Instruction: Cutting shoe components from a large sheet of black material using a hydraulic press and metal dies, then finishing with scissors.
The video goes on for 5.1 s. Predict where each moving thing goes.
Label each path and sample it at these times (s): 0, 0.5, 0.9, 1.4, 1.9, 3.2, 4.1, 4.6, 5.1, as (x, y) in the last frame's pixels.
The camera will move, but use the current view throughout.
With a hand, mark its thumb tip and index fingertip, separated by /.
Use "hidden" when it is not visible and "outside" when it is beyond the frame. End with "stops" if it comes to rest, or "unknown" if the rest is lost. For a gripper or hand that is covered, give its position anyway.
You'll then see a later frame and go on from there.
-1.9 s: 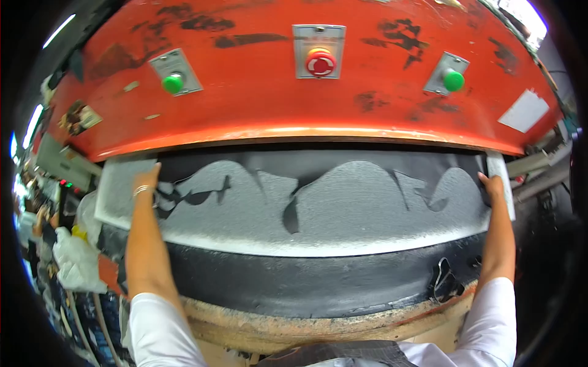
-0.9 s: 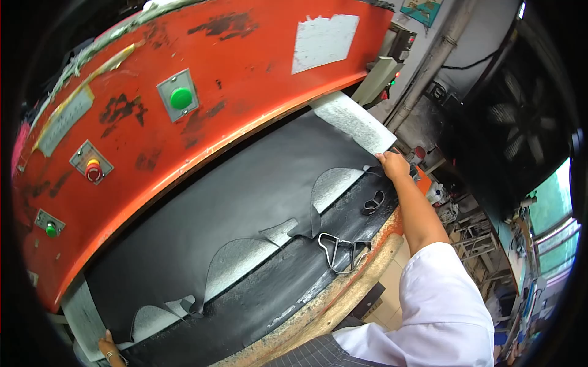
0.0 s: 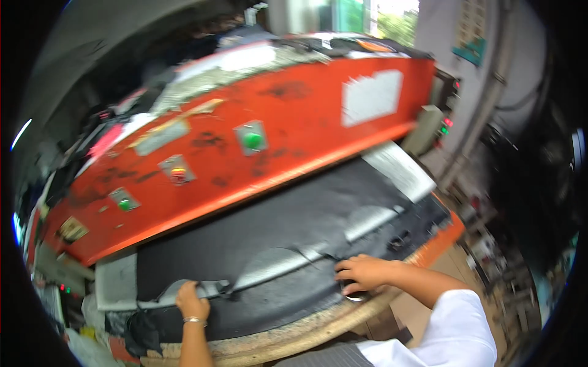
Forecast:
large crescent metal die: hidden (283, 41) (307, 43) (390, 49) (240, 339) (207, 306) (172, 273) stops
small three-lobed metal die: (354, 289) (370, 283) stops
left hand: (203, 302)/(197, 287) (248, 356)/(237, 342) outside (173, 322)/(170, 316) (153, 292)/(150, 285) (158, 303)/(156, 296) (158, 302)/(142, 284) (151, 276)/(141, 262) (153, 276)/(143, 259)
right hand: (344, 291)/(338, 278) (282, 48)/(295, 34) (309, 47)/(316, 45) (427, 95)/(412, 76) outside/(248, 363) (202, 293)/(208, 290) (178, 284)/(188, 275) (187, 285)/(188, 261) (191, 284)/(194, 264)

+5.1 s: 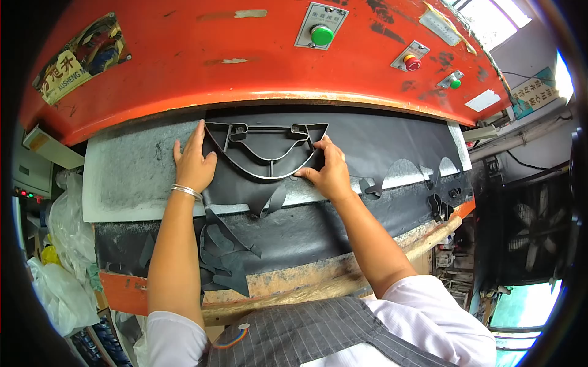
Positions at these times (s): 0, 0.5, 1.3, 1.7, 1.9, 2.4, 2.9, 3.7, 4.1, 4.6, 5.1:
large black material sheet: (354, 149) (354, 152) (345, 145) (378, 153) (364, 143) (357, 136) (377, 139) (352, 139) (352, 139) (377, 169) (374, 169)
white cutting board: (142, 172) (136, 190) (308, 160) (162, 184) (148, 174) (145, 166) (141, 175) (302, 151) (302, 151) (148, 209) (309, 215)
large crescent metal die: (266, 149) (263, 154) (270, 150) (273, 149) (275, 143) (266, 138) (272, 142) hidden hidden (267, 173) (273, 218)
left hand: (210, 154)/(200, 121) (202, 158)/(186, 137) (311, 267)/(305, 266) (294, 284)/(291, 278) (211, 193)/(206, 182) (209, 143)/(200, 125) (204, 152)/(199, 139) (314, 232)/(305, 236) (300, 259)/(293, 263) (209, 306)/(195, 289) (248, 283)/(259, 253)
right hand: (299, 173)/(319, 144) (303, 172)/(324, 134) (311, 226)/(305, 208) (308, 174)/(321, 135) (301, 174)/(313, 138) (294, 167)/(308, 144) (325, 164)/(345, 124) (392, 198)/(393, 169) (335, 268)/(332, 253) (303, 220)/(293, 168) (310, 275)/(301, 225)

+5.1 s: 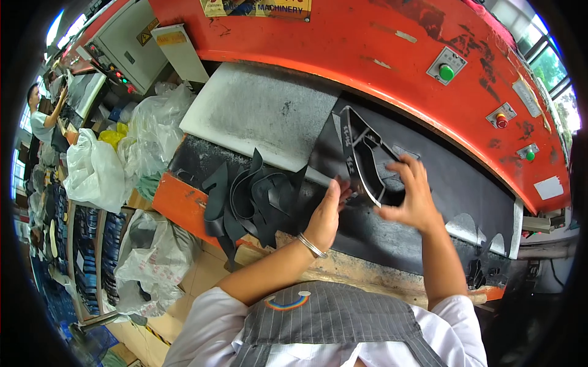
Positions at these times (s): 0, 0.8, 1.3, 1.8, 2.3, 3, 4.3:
large crescent metal die: (369, 163) (450, 266) (437, 273) (407, 275) (429, 206) (402, 144) (408, 145)
black crescent cut piece: hidden hidden hidden (428, 238) (258, 196) hidden hidden
left hand: (334, 188)/(347, 181) (451, 272)/(448, 258) (434, 278)/(429, 264) (408, 235)/(420, 246) (245, 171)/(237, 170) (355, 137)/(354, 127) (356, 130)/(356, 123)
right hand: (378, 213)/(392, 168) (464, 271)/(467, 260) (466, 277)/(461, 267) (434, 277)/(437, 274) (465, 214)/(467, 213) (435, 165)/(435, 166) (432, 176)/(444, 161)

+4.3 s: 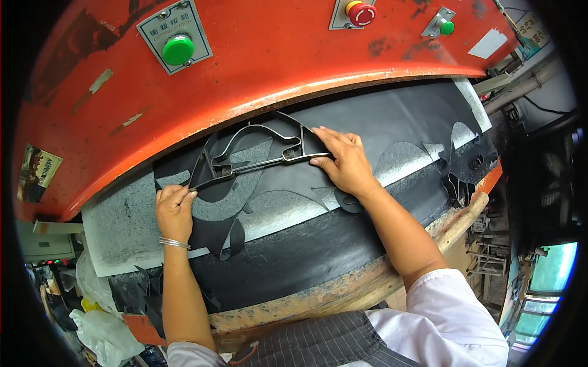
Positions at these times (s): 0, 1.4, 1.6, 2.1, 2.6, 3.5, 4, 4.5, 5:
large crescent metal die: (259, 151) hidden hidden (252, 137) (232, 117) (479, 157) (384, 110) (346, 105) (347, 109)
black crescent cut piece: hidden hidden hidden hidden hidden (448, 169) (187, 296) hidden hidden
left hand: (193, 194)/(188, 187) (285, 268)/(273, 274) (288, 292)/(282, 294) (292, 293)/(286, 291) (226, 244)/(223, 235) (447, 187)/(452, 181) (212, 312)/(192, 316) (330, 156)/(314, 142) (327, 143)/(321, 137)
right hand: (314, 160)/(316, 130) (371, 220)/(372, 194) (329, 301)/(319, 279) (334, 276)/(318, 254) (273, 139)/(270, 101) (459, 229)/(464, 194) (392, 150)/(382, 135) (363, 144)/(350, 128) (371, 133)/(380, 115)

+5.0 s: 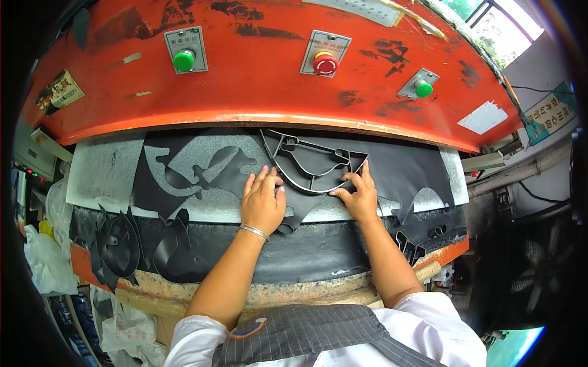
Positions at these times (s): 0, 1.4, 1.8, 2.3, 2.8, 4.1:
large crescent metal die: (312, 165) hidden (327, 170) (310, 147) (314, 195) (336, 146)
black crescent cut piece: hidden hidden hidden hidden (276, 220) (216, 252)
left hand: (280, 190)/(277, 183) (289, 299)/(286, 294) (288, 298)/(284, 291) (193, 260)/(183, 235) (253, 203)/(285, 190) (200, 209)/(182, 191)
right hand: (330, 193)/(344, 179) (330, 305)/(321, 286) (334, 302)/(323, 286) (309, 183)/(301, 143) (314, 250)/(316, 192) (365, 146)/(370, 147)

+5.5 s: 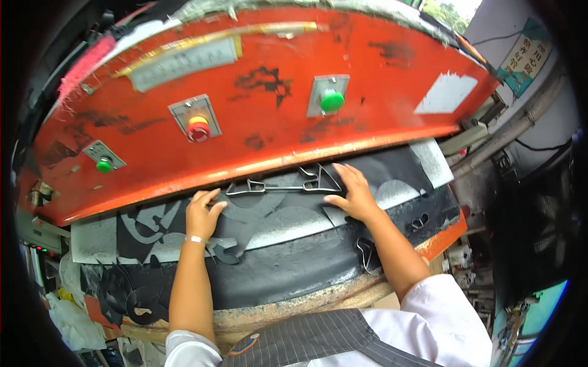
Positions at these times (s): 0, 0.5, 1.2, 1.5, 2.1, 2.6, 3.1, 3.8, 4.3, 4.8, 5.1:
large black material sheet: (285, 200) (312, 199) stops
white cutting board: (280, 227) (277, 212) stops
large crescent metal die: (280, 182) (281, 178) (281, 172) (282, 170) (286, 196) (392, 214) (346, 248) (350, 166) (352, 158) stops
black crescent cut piece: hidden hidden hidden hidden hidden (397, 229) (359, 262) (213, 283) hidden hidden hidden
left hand: (223, 202)/(217, 194) (91, 190)/(102, 204) (272, 321)/(265, 320) (269, 311)/(263, 308) (196, 249)/(195, 233) (392, 257)/(384, 235) (327, 290)/(342, 267) (266, 288)/(223, 274) (294, 236)/(278, 219) (323, 186)/(319, 175) (323, 188)/(318, 179)
right hand: (329, 195)/(339, 165) (329, 128)/(344, 116) (294, 322)/(292, 315) (294, 283)/(290, 261) (317, 210)/(305, 175) (406, 284)/(403, 231) (401, 298)/(396, 266) (368, 195)/(355, 187) (382, 171)/(384, 136) (379, 164)/(381, 148) (379, 168)/(381, 152)

